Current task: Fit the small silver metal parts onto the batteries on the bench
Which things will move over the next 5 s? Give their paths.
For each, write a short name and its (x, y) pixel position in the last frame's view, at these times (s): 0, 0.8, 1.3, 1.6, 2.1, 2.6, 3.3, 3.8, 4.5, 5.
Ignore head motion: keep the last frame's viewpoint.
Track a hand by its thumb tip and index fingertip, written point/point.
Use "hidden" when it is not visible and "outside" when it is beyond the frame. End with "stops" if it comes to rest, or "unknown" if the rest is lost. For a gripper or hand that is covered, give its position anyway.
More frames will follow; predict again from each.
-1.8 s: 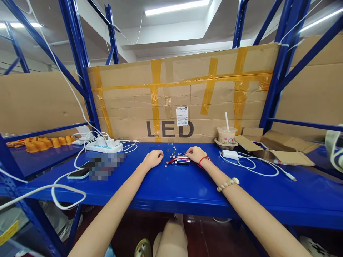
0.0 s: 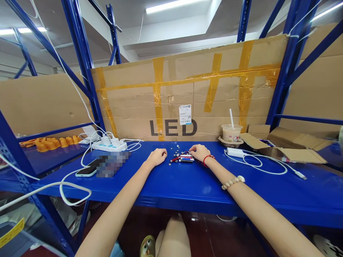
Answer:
red battery: (174, 160) (174, 160) (174, 160) (174, 160) (172, 157) (169, 149) (166, 146) (168, 148) (166, 152) (166, 154)
left hand: (164, 154)/(167, 157) (164, 154)/(166, 157) (166, 155)/(167, 156) (167, 154)/(167, 157) (175, 159)/(170, 159) (168, 148)/(168, 148) (166, 149)/(167, 145) (168, 151)/(169, 149) (164, 152)/(166, 155) (165, 154)/(166, 157)
right hand: (192, 152)/(189, 151) (193, 152)/(189, 152) (192, 151)/(189, 150) (187, 150)/(187, 152) (179, 159)/(182, 157) (179, 158)/(180, 155) (170, 163)/(169, 162) stops

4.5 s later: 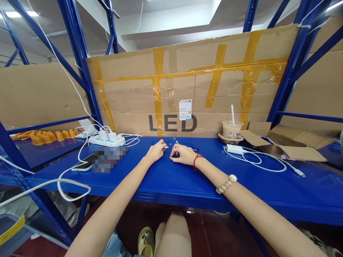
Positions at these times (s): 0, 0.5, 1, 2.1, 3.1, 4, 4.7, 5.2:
red battery: (165, 148) (165, 149) (168, 145) (173, 149) (166, 141) (171, 145) stops
left hand: (163, 148)/(165, 151) (164, 149)/(165, 153) (172, 144)/(172, 146) (174, 149)/(172, 153) (169, 137)/(170, 144) (175, 142)/(171, 150) stops
right hand: (172, 158)/(171, 158) (171, 158)/(170, 158) (171, 155)/(172, 154) (177, 147)/(178, 149) (177, 152)/(176, 144) (176, 155)/(174, 150) (176, 156)/(173, 146) (178, 154)/(174, 149)

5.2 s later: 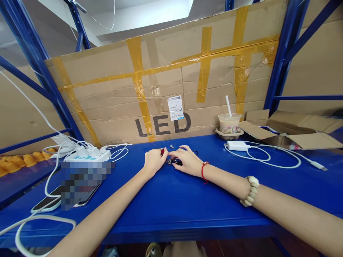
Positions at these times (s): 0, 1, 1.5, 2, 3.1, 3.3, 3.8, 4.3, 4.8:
red battery: (162, 152) (163, 152) (164, 154) (169, 157) (165, 154) (165, 154) (169, 159) stops
small silver metal cap: hidden hidden hidden hidden (196, 160) (198, 164) (172, 157) stops
left hand: (165, 148)/(162, 159) (166, 149)/(164, 157) (168, 150)/(163, 156) (172, 157)/(169, 160) (168, 151)/(163, 157) (168, 151)/(163, 157) (175, 157)/(171, 157) (178, 161)/(171, 157) (175, 158)/(169, 157)
right hand: (174, 164)/(168, 159) (173, 164)/(169, 158) (173, 151)/(172, 146) (170, 153)/(171, 149) (198, 163)/(197, 159) (200, 166)/(200, 164) (174, 152)/(173, 152) (171, 157)/(172, 156) (171, 162)/(172, 157)

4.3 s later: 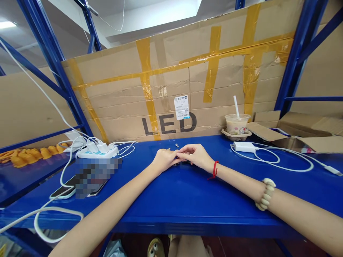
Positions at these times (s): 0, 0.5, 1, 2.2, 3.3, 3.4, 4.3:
red battery: (174, 157) (174, 157) (174, 149) (171, 148) (175, 149) (176, 149) hidden
small silver metal cap: (177, 156) (176, 157) (177, 146) (172, 145) (176, 147) (177, 147) hidden
left hand: (183, 159)/(176, 155) (181, 156)/(174, 156) (177, 150)/(176, 150) (176, 154)/(173, 152) (181, 154)/(179, 151) stops
right hand: (177, 154)/(178, 154) (176, 160)/(177, 155) (181, 153)/(179, 152) (183, 155)/(180, 153) (181, 150)/(181, 152) (183, 147)/(182, 149) (182, 148)/(181, 149)

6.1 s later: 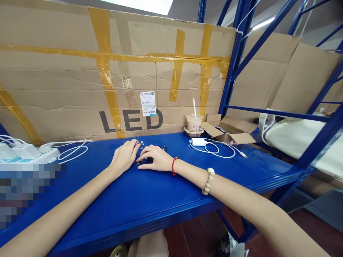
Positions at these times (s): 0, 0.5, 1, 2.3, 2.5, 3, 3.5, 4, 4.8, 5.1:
left hand: (139, 145)/(138, 147) (139, 145)/(138, 148) (140, 146)/(138, 150) (141, 147)/(138, 151) (141, 147)/(138, 151) (142, 147)/(138, 152) (143, 150)/(146, 150) (143, 150)/(145, 147) (142, 150)/(144, 150) (142, 149)/(143, 149)
right hand: (139, 169)/(137, 163) (140, 166)/(138, 165) (139, 168)/(140, 167) (137, 171)/(141, 169) (138, 170)/(138, 167) (137, 171)/(139, 167) (142, 148)/(146, 150) (143, 158)/(151, 161) (139, 166)/(152, 168) (137, 167)/(150, 168)

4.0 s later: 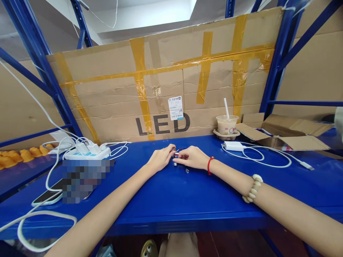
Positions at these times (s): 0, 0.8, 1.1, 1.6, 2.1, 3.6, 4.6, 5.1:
right hand: (174, 159)/(182, 163) (171, 166)/(183, 169) (170, 167)/(182, 169) (171, 173)/(179, 171) (171, 174)/(177, 170) (173, 166)/(170, 166) (172, 169)/(174, 168) (173, 169)/(174, 168)

